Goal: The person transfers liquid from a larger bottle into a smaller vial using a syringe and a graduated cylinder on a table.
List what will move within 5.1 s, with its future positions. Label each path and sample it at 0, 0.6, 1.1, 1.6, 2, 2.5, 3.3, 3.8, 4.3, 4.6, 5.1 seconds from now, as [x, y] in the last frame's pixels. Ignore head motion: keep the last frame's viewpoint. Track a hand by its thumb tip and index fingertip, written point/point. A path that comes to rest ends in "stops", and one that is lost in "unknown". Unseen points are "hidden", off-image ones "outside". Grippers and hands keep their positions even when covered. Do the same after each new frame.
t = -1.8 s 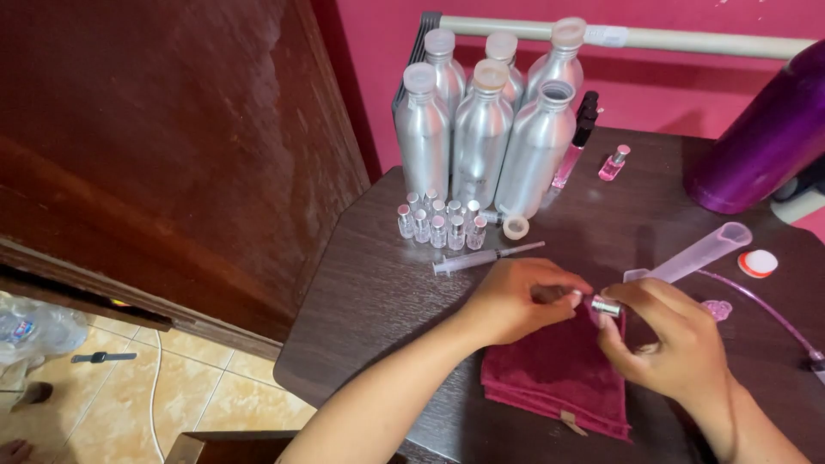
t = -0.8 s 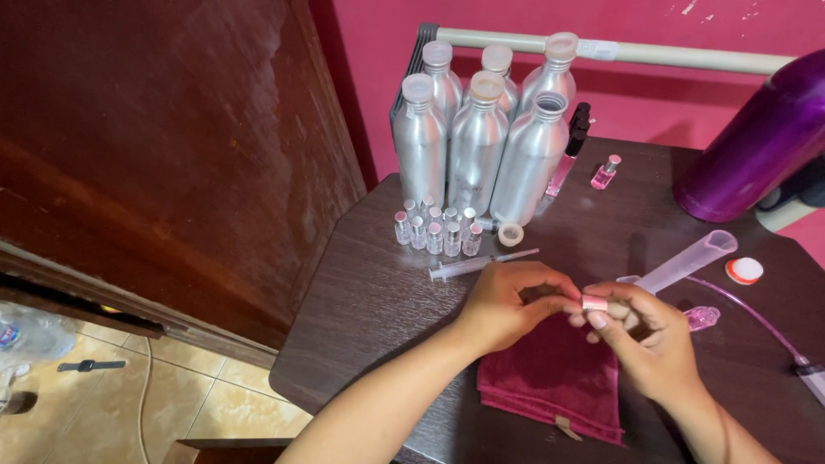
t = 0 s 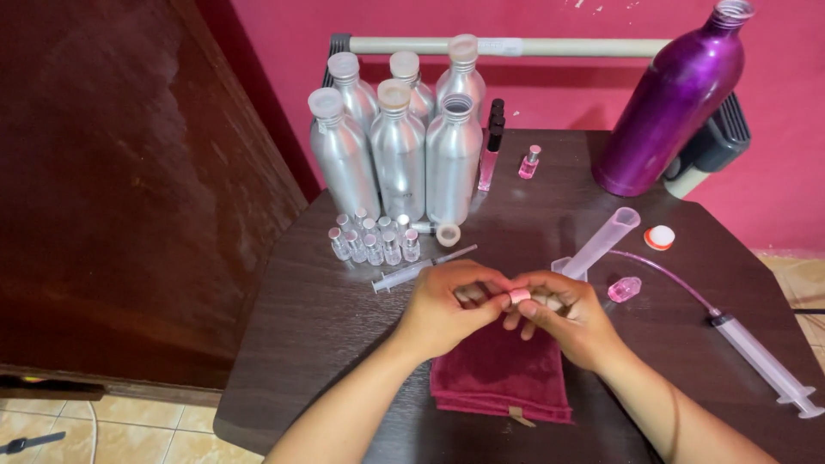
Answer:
small silver vial cap: [520, 296] [525, 294] [528, 292] [528, 287] [482, 334] [517, 324] [550, 311] [525, 311] [500, 289] [484, 299] [492, 293]
tiny white roller plug: hidden hidden hidden hidden hidden [497, 331] [478, 360] [481, 351] hidden hidden hidden
left hand: [513, 301]/[510, 282] [515, 301]/[516, 291] [514, 302]/[512, 294] [511, 298]/[506, 293] [441, 261]/[500, 245] [437, 264]/[505, 249] [492, 319]/[495, 316] [486, 362]/[485, 355] [453, 283]/[450, 283] [453, 278]/[449, 285] [435, 279]/[438, 285]
right hand: [518, 305]/[507, 286] [539, 296]/[516, 280] [534, 296]/[517, 281] [529, 299]/[521, 281] [481, 345]/[474, 328] [519, 325]/[517, 313] [556, 318]/[543, 311] [521, 318]/[514, 305] [500, 306]/[495, 281] [486, 306]/[479, 288] [494, 301]/[488, 284]

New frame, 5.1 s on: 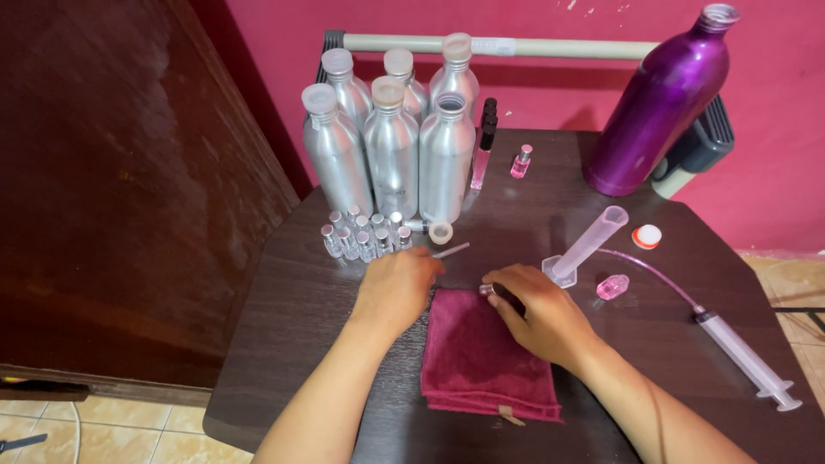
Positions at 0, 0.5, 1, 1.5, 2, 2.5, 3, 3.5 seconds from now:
small silver vial cap: [487, 290] [460, 274] [444, 277] hidden hidden hidden hidden hidden
left hand: [431, 276]/[434, 282] [423, 272]/[432, 277] [427, 276]/[430, 275] [432, 280]/[425, 288] [433, 283]/[427, 295] [435, 293]/[431, 292] [456, 297]/[462, 297] [440, 286]/[450, 289]
right hand: [490, 298]/[484, 281] [466, 285]/[460, 266] [466, 286]/[455, 264] outside [698, 301]/[693, 297] [750, 354]/[767, 324] [745, 367]/[763, 351] [744, 366]/[759, 352]

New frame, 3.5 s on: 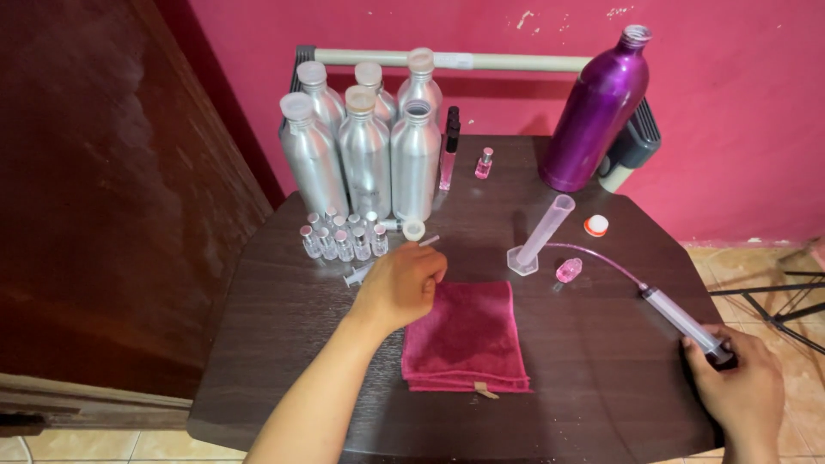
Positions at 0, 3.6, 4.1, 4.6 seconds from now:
large syringe with tube: [685, 322] hidden hidden outside

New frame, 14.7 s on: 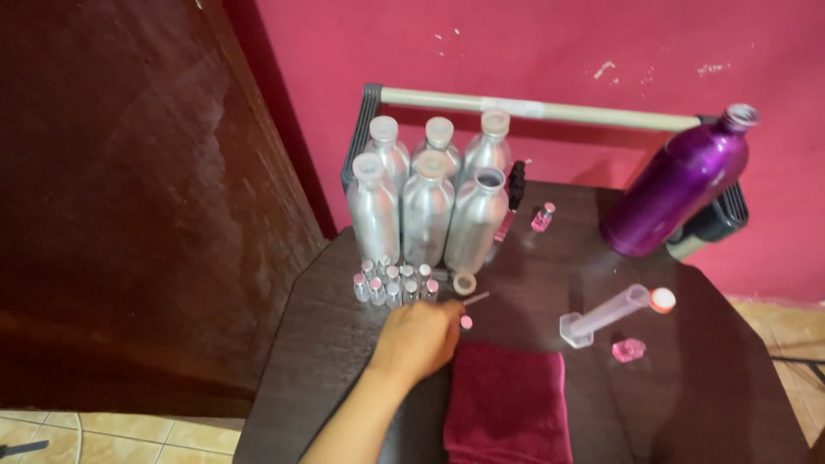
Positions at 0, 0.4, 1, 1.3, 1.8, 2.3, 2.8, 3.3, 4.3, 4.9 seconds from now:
large syringe with tube: hidden [786, 338] [622, 390] [615, 400] [622, 449] stops
small open pink glass vial: [628, 349] [628, 349] [628, 349] [628, 349] [628, 349] [607, 342] [507, 359] [502, 383] [507, 377] [507, 377]
folded magenta cloth: [508, 405] [508, 405] [508, 405] [508, 405] [508, 405] [508, 405] [508, 405] [508, 405] [498, 388] [508, 391]
left hand: [453, 319]/[457, 318] [449, 315]/[452, 311] [460, 332]/[474, 329] [471, 361]/[467, 373] [461, 339]/[467, 351] [464, 355]/[464, 339] [470, 356]/[458, 348] [470, 351]/[461, 346] [451, 366]/[423, 357] [471, 336]/[450, 336]

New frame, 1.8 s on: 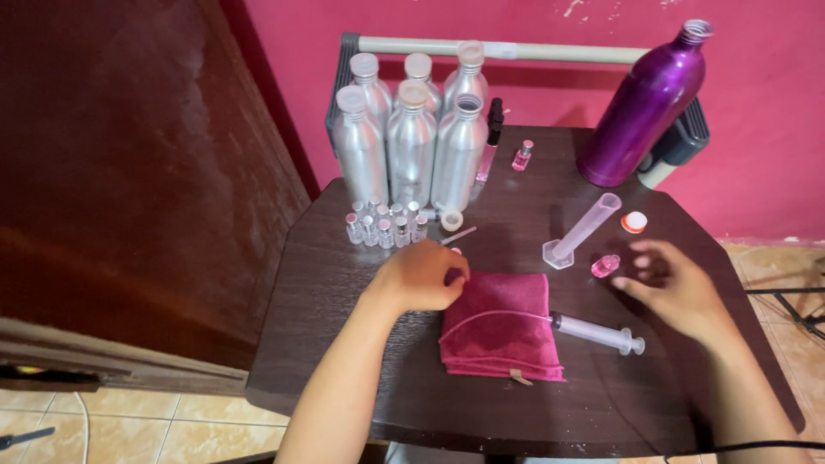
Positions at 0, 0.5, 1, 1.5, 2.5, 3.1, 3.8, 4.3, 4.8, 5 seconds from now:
small open pink glass vial: [605, 266] [588, 269] [499, 292] [495, 316] stops
left hand: [455, 281]/[462, 293] [459, 300]/[458, 286] [465, 298]/[453, 293] [464, 293]/[455, 290] [447, 309]/[421, 304] [464, 284]/[445, 285] [409, 225]/[393, 249] [412, 230]/[425, 224] [443, 255]/[446, 242] [446, 256]/[441, 242]
right hand: [619, 285]/[629, 254] [579, 284]/[584, 268] [505, 305]/[491, 269] [507, 333]/[481, 289] [534, 287]/[524, 275] [559, 324]/[564, 320] [583, 280]/[604, 314] [588, 268]/[606, 287] [592, 262]/[616, 280] [595, 263]/[617, 280]

